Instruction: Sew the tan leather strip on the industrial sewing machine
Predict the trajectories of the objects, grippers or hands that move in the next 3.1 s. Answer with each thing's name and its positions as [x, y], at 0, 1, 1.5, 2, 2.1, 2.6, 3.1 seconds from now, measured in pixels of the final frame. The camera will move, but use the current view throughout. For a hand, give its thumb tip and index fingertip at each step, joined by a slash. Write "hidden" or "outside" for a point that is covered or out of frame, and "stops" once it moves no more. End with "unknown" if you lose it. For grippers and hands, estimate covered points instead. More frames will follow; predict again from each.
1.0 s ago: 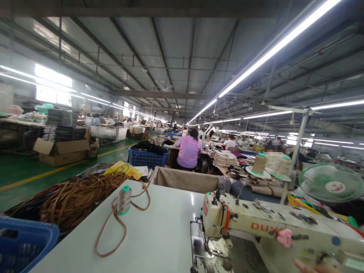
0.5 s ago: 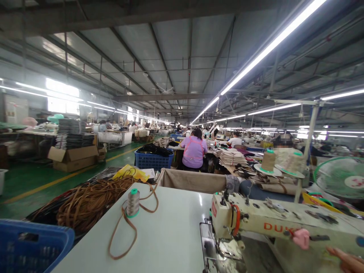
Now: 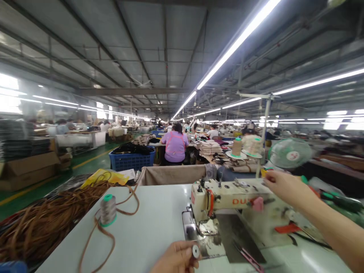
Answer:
small round metal bobbin: [196, 251] [186, 242] [186, 247] [188, 245] [188, 250] [191, 244] [190, 246]
left hand: [192, 251]/[198, 248] [183, 244]/[187, 236] [186, 245]/[189, 238] [186, 247]/[191, 241] [186, 247]/[192, 242] [189, 245]/[193, 241] [189, 247]/[193, 240]
right hand: [267, 179]/[267, 185] [244, 180]/[242, 181] [248, 182]/[246, 186] [246, 177]/[245, 181] [250, 180]/[249, 185] [243, 177]/[242, 182] [250, 180]/[248, 183]

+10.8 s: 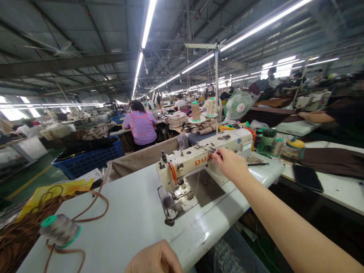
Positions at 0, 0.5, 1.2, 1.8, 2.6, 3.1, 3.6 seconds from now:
small round metal bobbin: hidden hidden [155, 217] [153, 214] [151, 219] [143, 250] [140, 251]
pink thread snips: [213, 154] [207, 150] [184, 231] [183, 237] [189, 232] [197, 239] [204, 237]
right hand: [215, 154]/[217, 156] [208, 149]/[212, 151] [186, 227]/[192, 237] [184, 236]/[190, 245] [187, 241]/[194, 243] [195, 239]/[197, 240] [194, 233]/[201, 247]

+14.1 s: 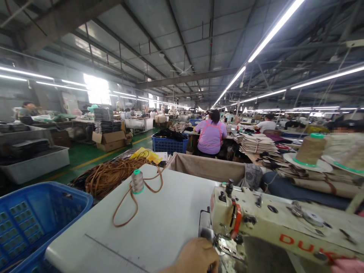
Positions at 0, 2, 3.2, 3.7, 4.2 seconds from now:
left hand: [212, 272]/[212, 267] [194, 247]/[205, 250] [201, 231]/[207, 224] [209, 233]/[210, 237] [198, 216]/[202, 223]

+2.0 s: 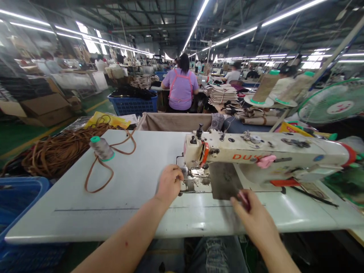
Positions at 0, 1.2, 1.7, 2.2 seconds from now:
pink thread snips: [243, 199] hidden hidden [197, 188]
left hand: [174, 181]/[182, 180] [179, 170]/[183, 164] [184, 169]/[186, 171] [175, 161]/[179, 164]
right hand: [235, 197]/[238, 197] [187, 182]/[190, 184] [189, 186]/[190, 186] [197, 194]/[198, 195]

